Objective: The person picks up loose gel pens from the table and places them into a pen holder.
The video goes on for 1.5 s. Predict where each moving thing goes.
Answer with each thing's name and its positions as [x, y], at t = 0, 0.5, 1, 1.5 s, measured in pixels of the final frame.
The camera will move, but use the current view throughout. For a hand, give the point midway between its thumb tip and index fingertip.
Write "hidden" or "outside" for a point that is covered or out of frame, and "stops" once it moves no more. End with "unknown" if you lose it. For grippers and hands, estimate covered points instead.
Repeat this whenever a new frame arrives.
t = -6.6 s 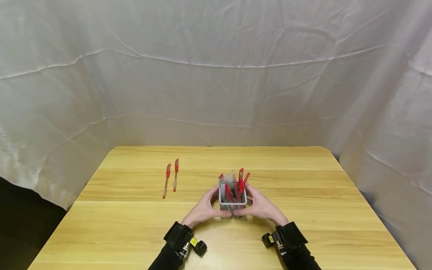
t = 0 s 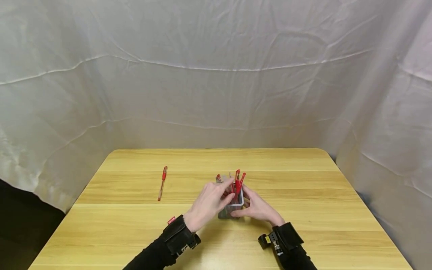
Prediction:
left hand: [236, 188] [235, 188] [226, 184] [207, 179]

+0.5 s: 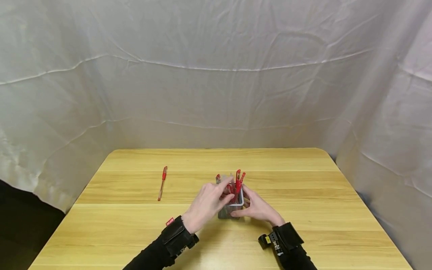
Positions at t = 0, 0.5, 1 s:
left hand: [235, 188] [226, 184] [207, 179]

